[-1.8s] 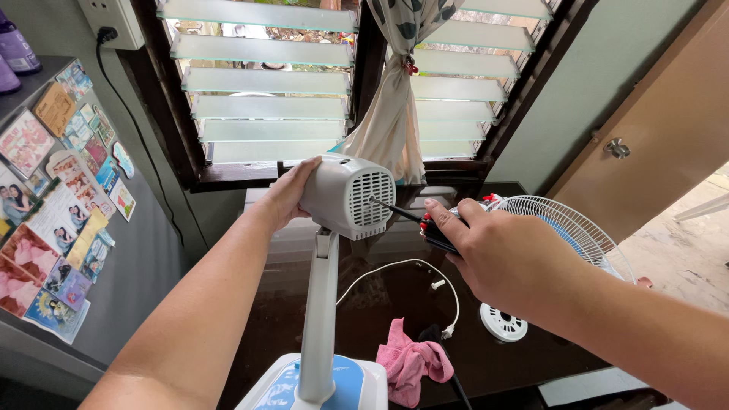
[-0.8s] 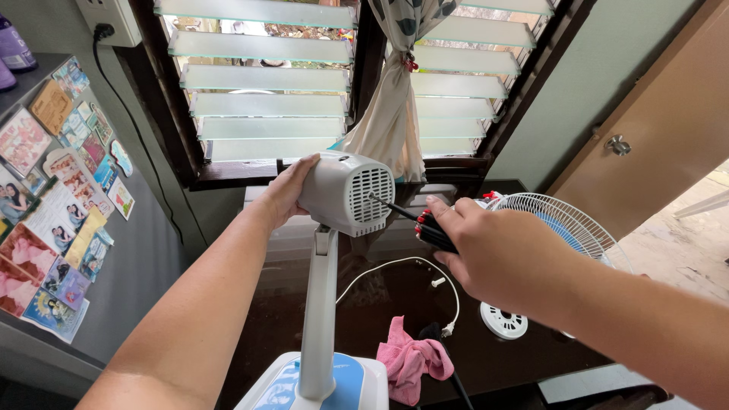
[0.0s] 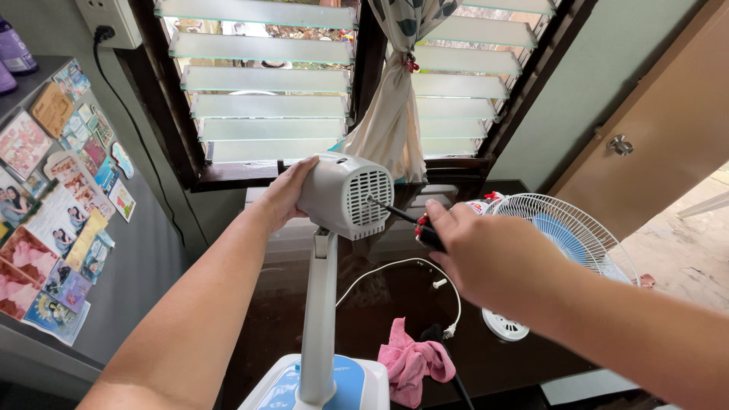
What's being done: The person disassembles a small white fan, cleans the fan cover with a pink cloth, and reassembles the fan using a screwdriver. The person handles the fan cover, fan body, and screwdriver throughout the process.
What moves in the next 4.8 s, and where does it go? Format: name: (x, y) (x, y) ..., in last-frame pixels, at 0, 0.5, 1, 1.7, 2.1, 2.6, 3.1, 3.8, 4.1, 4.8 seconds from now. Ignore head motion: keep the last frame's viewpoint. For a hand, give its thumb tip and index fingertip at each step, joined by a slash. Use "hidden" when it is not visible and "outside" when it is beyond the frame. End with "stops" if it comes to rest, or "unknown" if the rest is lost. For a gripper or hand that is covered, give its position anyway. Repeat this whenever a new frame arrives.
white and blue fan body: (325, 251) (319, 251) (322, 251) (317, 252) (314, 247) (323, 238) (336, 228) (330, 259) (327, 255) (321, 249)
black and red screwdriver: (428, 231) (433, 234) (436, 239) (413, 327) hidden hidden hidden hidden (423, 330) (423, 330)
left hand: (314, 156)/(318, 163) (311, 157)/(316, 164) (309, 157)/(314, 165) (308, 157)/(310, 168) (309, 155)/(307, 165) (314, 133)/(318, 153) (328, 138)/(332, 145) (317, 176)/(324, 173) (309, 278)/(310, 280) (348, 267)/(267, 222)
right hand: (437, 263)/(439, 204) (419, 241)/(429, 254) (423, 261)/(427, 247) (424, 349)/(419, 314) (378, 251)/(409, 205) (337, 218)/(394, 163) (335, 232)/(394, 182) (330, 285)/(368, 231) (371, 232)/(366, 222) (319, 241)/(314, 223)

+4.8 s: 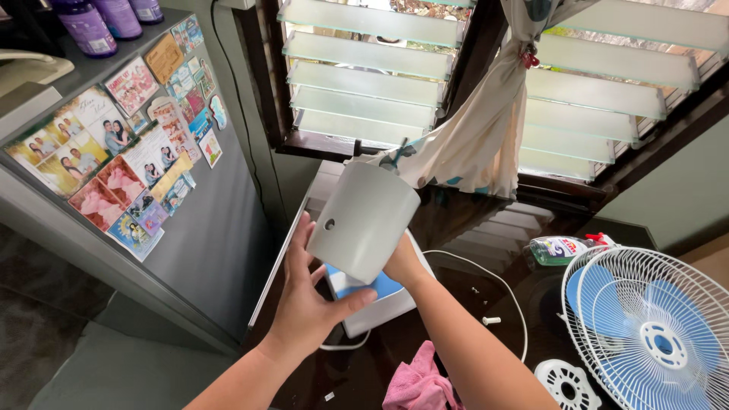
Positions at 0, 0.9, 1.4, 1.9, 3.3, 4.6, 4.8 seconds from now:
white and blue fan body: (360, 253) (378, 236) (386, 248) (386, 249) (400, 248) stops
black and red screwdriver: (454, 369) (454, 369) (454, 369) (454, 369) (454, 369) (500, 355) (562, 392)
round white slotted motor cover: (566, 388) (566, 388) (566, 388) (566, 388) (570, 391) (432, 378) (434, 372)
left hand: (370, 293)/(302, 215) (340, 145)/(349, 119) (362, 151)/(371, 152) (377, 161)/(361, 143) (369, 305)/(357, 322) (408, 347)/(410, 326) (401, 334)/(412, 335)
right hand: (362, 241)/(363, 220) (369, 237)/(390, 223) (371, 256)/(397, 240) (375, 252)/(398, 237) (530, 390)/(584, 363) (498, 383)/(513, 351) (549, 407)/(575, 384)

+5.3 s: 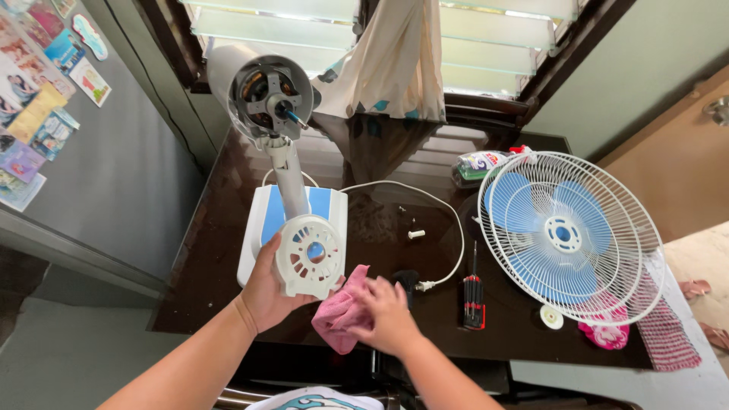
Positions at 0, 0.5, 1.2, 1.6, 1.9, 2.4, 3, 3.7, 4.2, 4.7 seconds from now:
pink cloth: (344, 312) (354, 325) (350, 294) (220, 345) (233, 358) (307, 408) outside outside outside outside
round white slotted motor cover: (311, 256) (273, 280) outside outside outside outside outside hidden hidden hidden
left hand: (275, 231)/(324, 238) (247, 237)/(312, 240) (133, 294)/(218, 280) (129, 348)/(235, 329) outside/(240, 390) outside outside outside outside outside
right hand: (357, 332)/(355, 291) (371, 286)/(369, 279) (376, 258)/(359, 259) (148, 387)/(160, 335) (177, 382)/(193, 358) (294, 396)/(305, 356) outside/(348, 392) outside outside outside

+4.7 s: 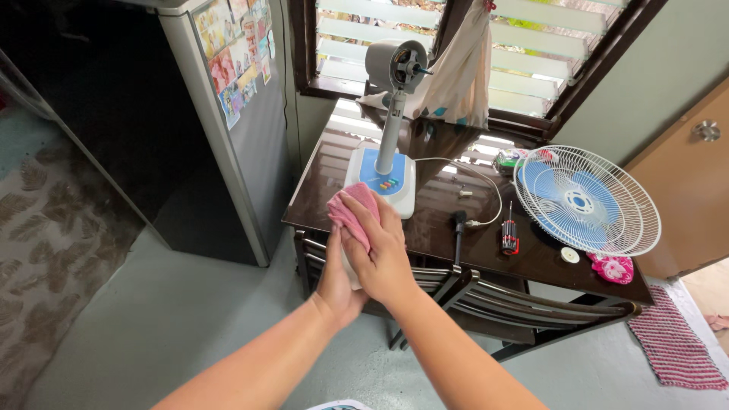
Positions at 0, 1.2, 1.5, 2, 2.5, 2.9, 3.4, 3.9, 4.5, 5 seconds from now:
pink cloth: (354, 211) (414, 259) (419, 268) (418, 244) (435, 274) (440, 276) (419, 268) (420, 267) (398, 240) (412, 252)
round white slotted motor cover: (351, 269) (362, 247) (363, 230) (388, 280) (396, 254) (389, 272) (382, 239) (376, 246) (383, 265) (383, 270)
left hand: (331, 226)/(369, 221) (345, 212)/(345, 217) (334, 199)/(337, 210) (403, 265)/(397, 249) (371, 237)/(381, 237) (389, 246)/(380, 243) (367, 221)/(377, 215) (352, 214)/(392, 213) (366, 221)/(403, 225) (370, 229)/(405, 230)
right hand: (350, 238)/(350, 201) (406, 257)/(408, 230) (407, 273)/(414, 248) (404, 249)/(405, 225) (447, 243)/(454, 221) (421, 253)/(422, 234) (397, 271)/(412, 247) (423, 249)/(426, 221) (399, 262)/(397, 228) (403, 268)/(403, 239)

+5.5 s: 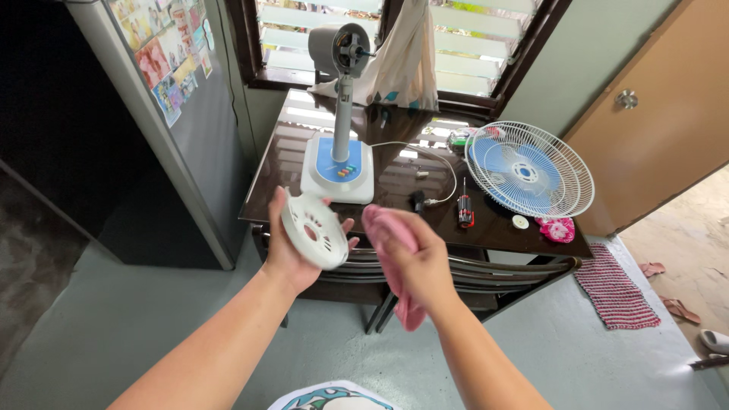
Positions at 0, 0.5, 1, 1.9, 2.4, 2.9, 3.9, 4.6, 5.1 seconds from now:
pink cloth: (390, 245) (398, 253) (375, 244) (402, 244) (406, 231) (381, 171) (377, 155) stops
round white slotted motor cover: (314, 230) (350, 219) (355, 251) (389, 239) (390, 233) (369, 182) (331, 137) (321, 150) (313, 137)
small white oscillation knob: (421, 174) (421, 174) (421, 174) (421, 174) (421, 174) (421, 174) (412, 149) (397, 138) (330, 18)
left hand: (276, 188)/(328, 199) (342, 219)/(341, 201) (337, 228)/(362, 225) (390, 260)/(400, 236) (396, 251)/(400, 233) (373, 196)/(380, 184) (326, 125)/(328, 134) (317, 141)/(314, 148) (310, 125)/(310, 136)
right hand: (382, 236)/(381, 213) (390, 218)/(394, 196) (380, 260)/(368, 221) (404, 262)/(397, 224) (408, 246)/(396, 216) (383, 180)/(372, 156) (397, 156)/(395, 146) (394, 136)/(398, 125) (327, 15)/(325, 7)

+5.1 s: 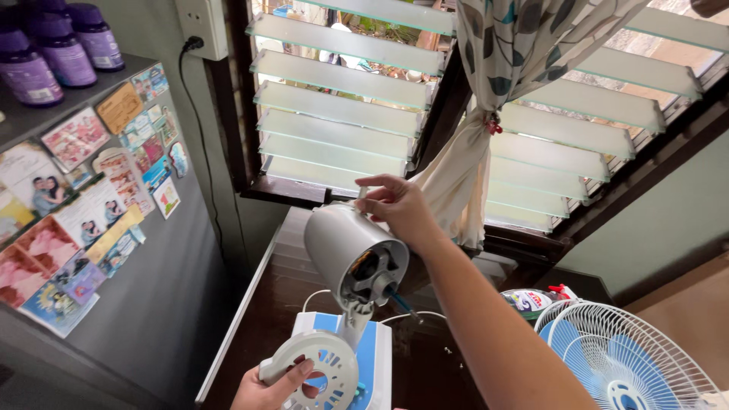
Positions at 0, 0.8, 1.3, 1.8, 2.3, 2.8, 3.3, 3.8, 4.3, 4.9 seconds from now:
round white slotted motor cover: (313, 376) (300, 374) (299, 375) (299, 375) (304, 376) (310, 366) (318, 364) (320, 365) (334, 366) (402, 369)
small white oscillation knob: (362, 196) (361, 204) (365, 208) (363, 209) (368, 206) (356, 210) (360, 213) (360, 198) (427, 355) (468, 396)
left hand: (310, 358)/(309, 361) (292, 359)/(303, 358) (290, 359)/(305, 358) (289, 361)/(301, 360) (292, 362)/(303, 358) (300, 351)/(311, 352) (307, 349)/(318, 348) (310, 350)/(320, 349) (320, 343)/(330, 347) (403, 397)/(406, 363)
right hand: (358, 201)/(357, 182) (371, 200)/(356, 191) (366, 198)/(363, 194) (365, 200)/(364, 197) (371, 192)/(360, 184) (356, 199)/(349, 194) (344, 203)/(358, 203) (364, 189)/(350, 180) (429, 339)/(429, 337) (450, 381)/(418, 354)

